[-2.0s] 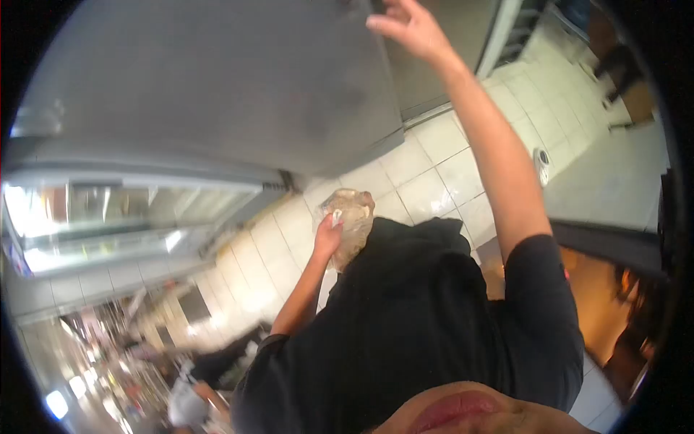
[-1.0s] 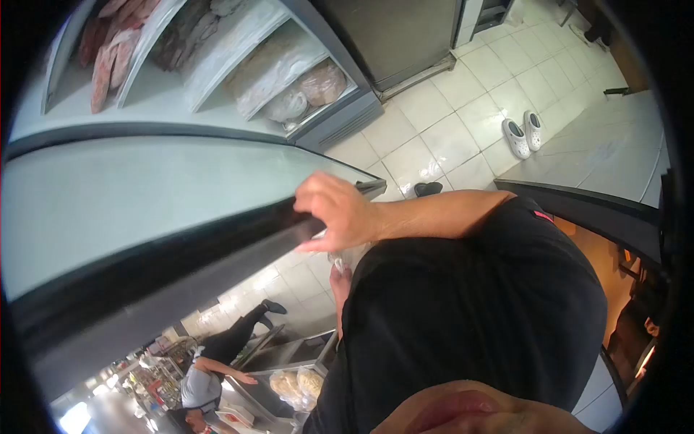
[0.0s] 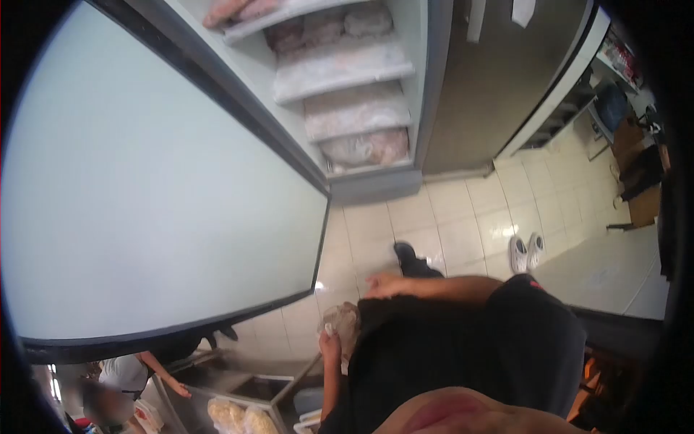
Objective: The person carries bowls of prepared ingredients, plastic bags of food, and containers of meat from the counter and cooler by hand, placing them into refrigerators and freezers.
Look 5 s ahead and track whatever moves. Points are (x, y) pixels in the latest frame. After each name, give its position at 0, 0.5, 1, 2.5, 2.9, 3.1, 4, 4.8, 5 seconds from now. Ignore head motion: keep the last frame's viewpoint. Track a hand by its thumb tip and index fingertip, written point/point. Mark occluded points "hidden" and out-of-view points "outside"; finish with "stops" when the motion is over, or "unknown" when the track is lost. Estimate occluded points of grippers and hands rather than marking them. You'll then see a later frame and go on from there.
plastic bag of brownish meat: (342, 329) (372, 242) (391, 233) hidden hidden hidden hidden hidden hidden
grey freezer door: (152, 201) (152, 201) (152, 201) (152, 201) (152, 201) (152, 201) (152, 201) (172, 178) (174, 163)
left hand: (336, 332)/(337, 331) (365, 242)/(366, 236) (388, 223)/(388, 219) (212, 160)/(197, 143) (325, 307)/(316, 300) (348, 353)/(342, 350) (334, 354)/(332, 353) (219, 414)/(215, 415) (199, 417)/(191, 420)
right hand: (367, 296)/(369, 286) (387, 252)/(380, 260) (405, 245)/(389, 255) unknown

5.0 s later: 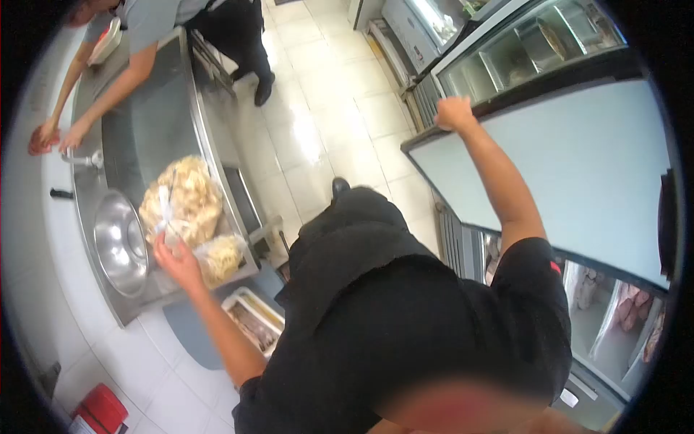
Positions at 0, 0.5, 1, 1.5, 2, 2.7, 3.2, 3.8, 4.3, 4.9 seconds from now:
grey freezer door: (564, 174) (572, 151) (572, 179) (571, 241) (487, 340) stops
glass refrigerator door: (526, 49) (526, 49) (526, 49) (526, 49) (526, 49) (526, 49) (527, 68) (501, 44) (434, 46) outside
left hand: (177, 243)/(162, 232) (174, 203)/(166, 193) (165, 181)/(162, 178) (164, 178)/(160, 167) (168, 187)/(164, 173) (180, 181)/(175, 167) (179, 175)/(173, 162) (171, 193)/(164, 180) (151, 206)/(147, 197) (132, 177)/(130, 167)
right hand: (443, 118)/(445, 112) (437, 110)/(438, 107) (415, 160)/(420, 155) (382, 171)/(391, 174) (397, 125)/(402, 128) (559, 121)/(564, 132) (588, 100)/(591, 111) (537, 72)/(547, 82) (439, 15)/(478, 31) (252, 150)/(264, 134)

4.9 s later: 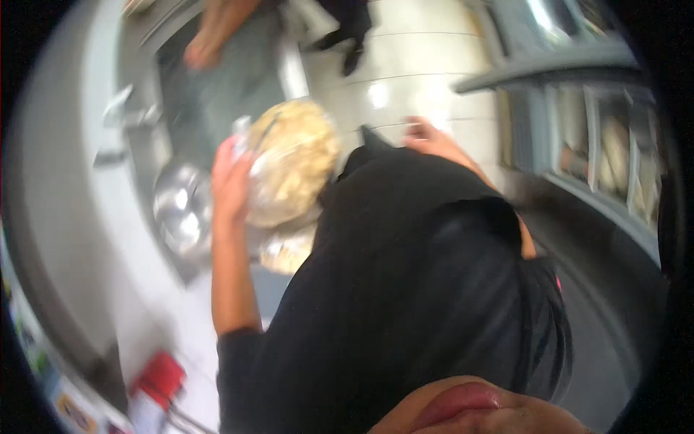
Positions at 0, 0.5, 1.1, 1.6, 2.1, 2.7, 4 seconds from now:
large bag of pale food chunks: (286, 161) (379, 132) (542, 111) (590, 120) (587, 109) (591, 113) (618, 144)
large bag of pale noodles: (618, 135) (618, 135) (618, 135) (605, 169) (608, 182) (613, 169) (615, 176)
left hand: (249, 156)/(239, 136) (345, 119)/(346, 99) (536, 95)/(536, 86) (588, 103)/(588, 98) (585, 93)/(585, 91) (590, 98)/(590, 96) (630, 137)/(631, 136)
right hand: (404, 142)/(410, 121) (419, 150)/(430, 137) (595, 151)/(587, 149) (618, 152)/(613, 145) (623, 201)/(620, 206) (618, 170)/(622, 181) (615, 148)/(611, 143)

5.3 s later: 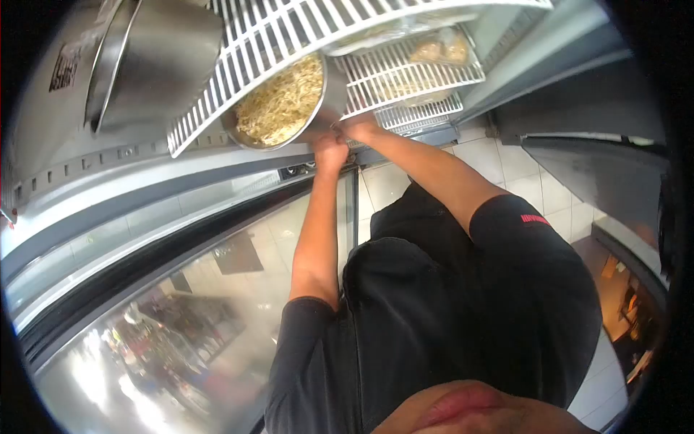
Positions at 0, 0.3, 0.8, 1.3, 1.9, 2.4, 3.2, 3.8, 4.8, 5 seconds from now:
small bag of yellow noodles: hidden hidden (504, 395) (505, 387) (501, 399) (478, 295) (349, 110) (365, 135) hidden hidden
glass refrigerator door: (195, 320) (195, 320) (195, 320) (195, 320) (195, 320) (195, 320) (195, 320) (195, 320) (262, 316) (266, 298)
left hand: (342, 137)/(339, 128) (350, 155)/(332, 132) (408, 227)/(410, 210) (396, 241)/(399, 231) (417, 271)/(419, 262) (385, 265)/(384, 256) (386, 308)/(381, 303) (374, 303)/(367, 298) (327, 319)/(313, 319) (330, 317)/(318, 316)
right hand: (333, 128)/(342, 114) (411, 165)/(415, 137) (502, 312)/(513, 317) (514, 383)/(507, 398) (503, 399)/(503, 399) (489, 297)/(490, 277) (322, 101)/(322, 81) (346, 151)/(348, 124) (471, 259)/(473, 246) (475, 254)/(477, 242)

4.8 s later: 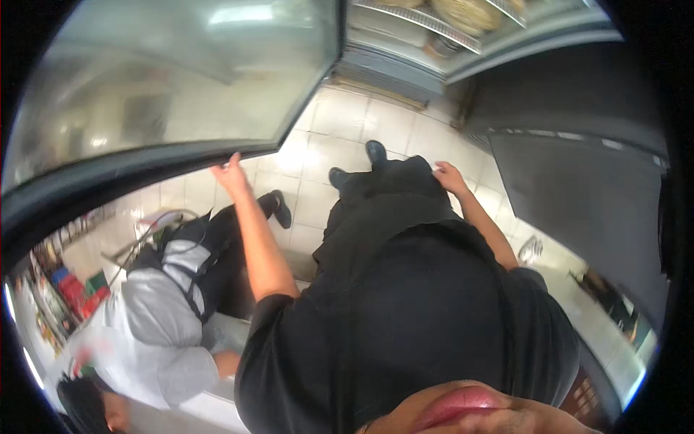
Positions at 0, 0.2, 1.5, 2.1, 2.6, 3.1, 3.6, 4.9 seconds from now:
glass refrigerator door: (173, 81) (205, 57) (325, 54) outside outside outside hidden hidden
left hand: (238, 153)/(218, 149) (242, 154)/(226, 149) (410, 191)/(399, 174) (330, 226)/(322, 221) (282, 211)/(277, 208) (221, 172)/(218, 172) (195, 162)/(196, 165) (126, 198)/(130, 200)
right hand: (434, 172)/(437, 164) (432, 177)/(435, 170) (445, 175)/(445, 155) (484, 111)/(485, 111) (410, 145)/(410, 141) (326, 75)/(328, 77) (180, 73)/(179, 71) (86, 153)/(88, 153)

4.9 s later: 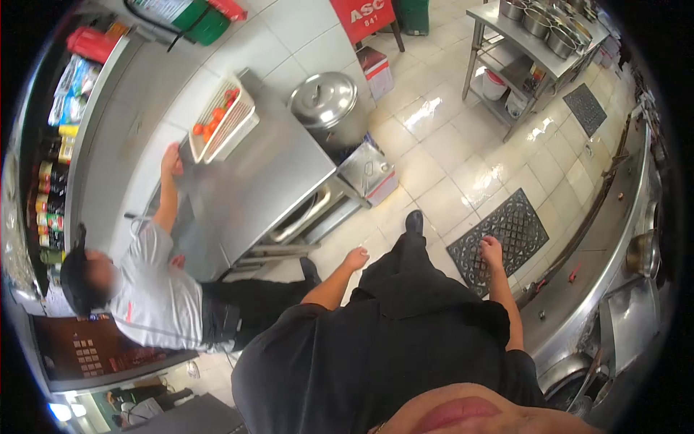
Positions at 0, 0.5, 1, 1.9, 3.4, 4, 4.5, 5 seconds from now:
left hand: (368, 256)/(365, 253) (388, 159)/(387, 159) (389, 114)/(388, 115) (369, 23)/(367, 23) outside/(349, 3) (354, 5)/(353, 8) stops
right hand: (482, 242)/(483, 239) (495, 245)/(495, 247) (493, 153)/(494, 157) outside (351, 16)/(350, 17) (346, 18)/(347, 21) (341, 12)/(341, 14) (345, 9)/(347, 11)

